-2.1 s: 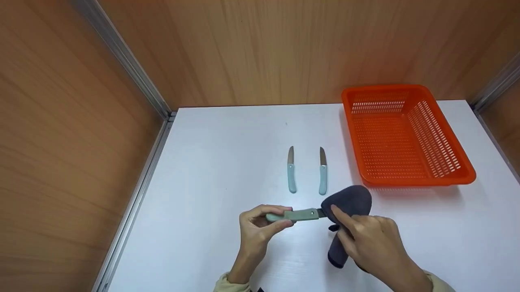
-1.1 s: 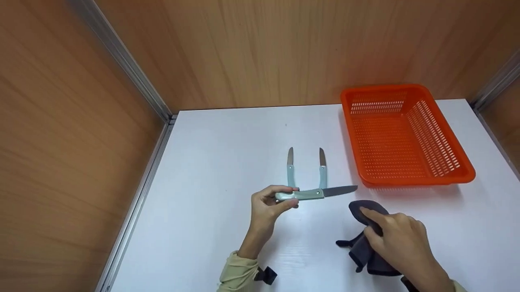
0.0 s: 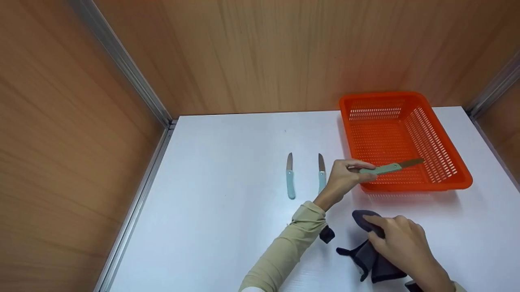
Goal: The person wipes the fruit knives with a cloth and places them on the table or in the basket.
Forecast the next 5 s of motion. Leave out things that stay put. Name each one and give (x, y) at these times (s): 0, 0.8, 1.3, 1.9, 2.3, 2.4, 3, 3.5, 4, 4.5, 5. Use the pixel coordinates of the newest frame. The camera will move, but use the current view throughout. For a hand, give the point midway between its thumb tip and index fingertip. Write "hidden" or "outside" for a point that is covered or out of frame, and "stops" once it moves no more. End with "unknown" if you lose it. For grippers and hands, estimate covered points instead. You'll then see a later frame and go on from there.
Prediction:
green-handled fruit knife: (392, 167) (405, 164) (404, 165) (400, 175) (399, 182) (399, 182) (394, 182) stops
dark grey cloth: (373, 247) (383, 253) stops
left hand: (373, 173) (390, 169) (392, 169) (389, 177) (385, 177) (387, 176) (394, 167) (395, 167) (390, 171) (375, 173) (345, 174)
right hand: (364, 227) (377, 232) stops

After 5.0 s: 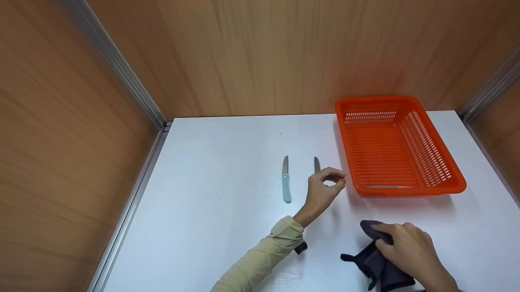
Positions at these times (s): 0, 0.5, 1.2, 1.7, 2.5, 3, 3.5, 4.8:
left hand: (342, 178) (320, 180) (294, 189) (288, 190) (286, 193) (285, 191) (281, 190) (272, 182)

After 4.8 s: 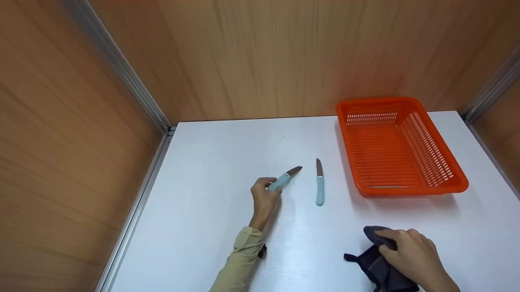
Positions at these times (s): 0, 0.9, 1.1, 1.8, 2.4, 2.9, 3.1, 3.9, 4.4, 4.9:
light blue fruit knife: (284, 179) (294, 182) (296, 185) (304, 193) (317, 207) (323, 213) (324, 214) (324, 216) (318, 216) (312, 213)
dark grey cloth: (382, 260) (381, 257) (380, 255) (381, 245) (378, 238) (365, 234) (359, 234) (359, 233) (361, 237) (366, 238)
left hand: (275, 184) (277, 188) (277, 191) (283, 201) (293, 213) (299, 218) (299, 220) (298, 225) (293, 224) (286, 222)
right hand: (376, 243) (377, 238) (376, 235) (378, 223) (377, 215) (364, 214) (352, 217) (347, 224) (352, 224) (363, 218)

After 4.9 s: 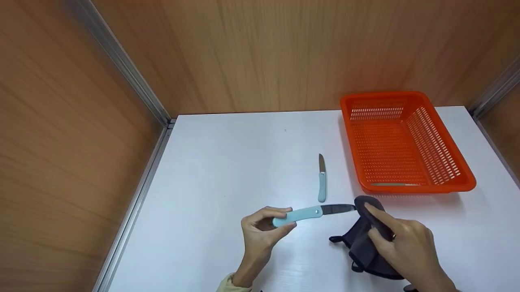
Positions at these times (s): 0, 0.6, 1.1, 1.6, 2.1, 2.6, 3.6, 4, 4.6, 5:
light blue fruit knife: (315, 212) (318, 214) (323, 215) (323, 217) (320, 217) (318, 218) (314, 216) (316, 216) (322, 216) (325, 218)
dark grey cloth: (370, 238) (374, 237) (362, 237) (359, 232) (358, 234) (359, 237) (368, 243) (368, 242) (359, 240) (357, 234)
left hand: (288, 221) (292, 223) (297, 225) (297, 226) (293, 227) (291, 228) (288, 225) (291, 224) (298, 224) (300, 227)
right hand: (368, 218) (373, 216) (356, 219) (341, 226) (345, 225) (349, 225) (364, 224) (366, 224) (353, 224) (341, 227)

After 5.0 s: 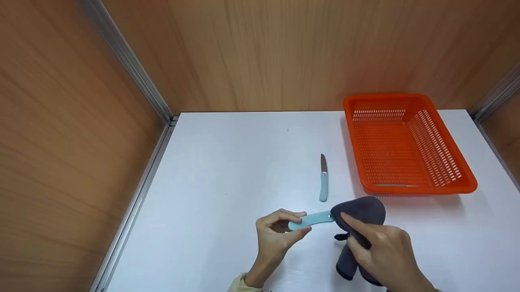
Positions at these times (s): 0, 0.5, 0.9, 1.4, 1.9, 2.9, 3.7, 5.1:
light blue fruit knife: (327, 217) (327, 218) (324, 218) (320, 218) (318, 218) (325, 221) (326, 221) (317, 223)
dark grey cloth: (359, 233) (361, 233) (360, 234) (359, 237) (365, 242) (359, 242) (361, 236) (358, 244)
left hand: (303, 225) (301, 227) (297, 227) (292, 227) (291, 227) (300, 229) (300, 229) (290, 230)
right hand: (344, 226) (344, 227) (347, 226) (350, 226) (359, 225) (354, 226) (343, 231) (350, 228)

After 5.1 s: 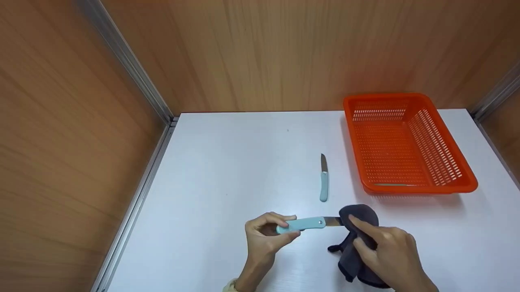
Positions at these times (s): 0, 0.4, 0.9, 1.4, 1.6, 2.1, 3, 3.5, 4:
dark grey cloth: (358, 243) (363, 243) (372, 242) (371, 240) (367, 241) (359, 242) (358, 237) (359, 240) (366, 244)
right hand: (351, 228) (357, 225) (370, 223) (369, 222) (364, 223) (354, 226) (340, 234) (346, 232) (357, 228)

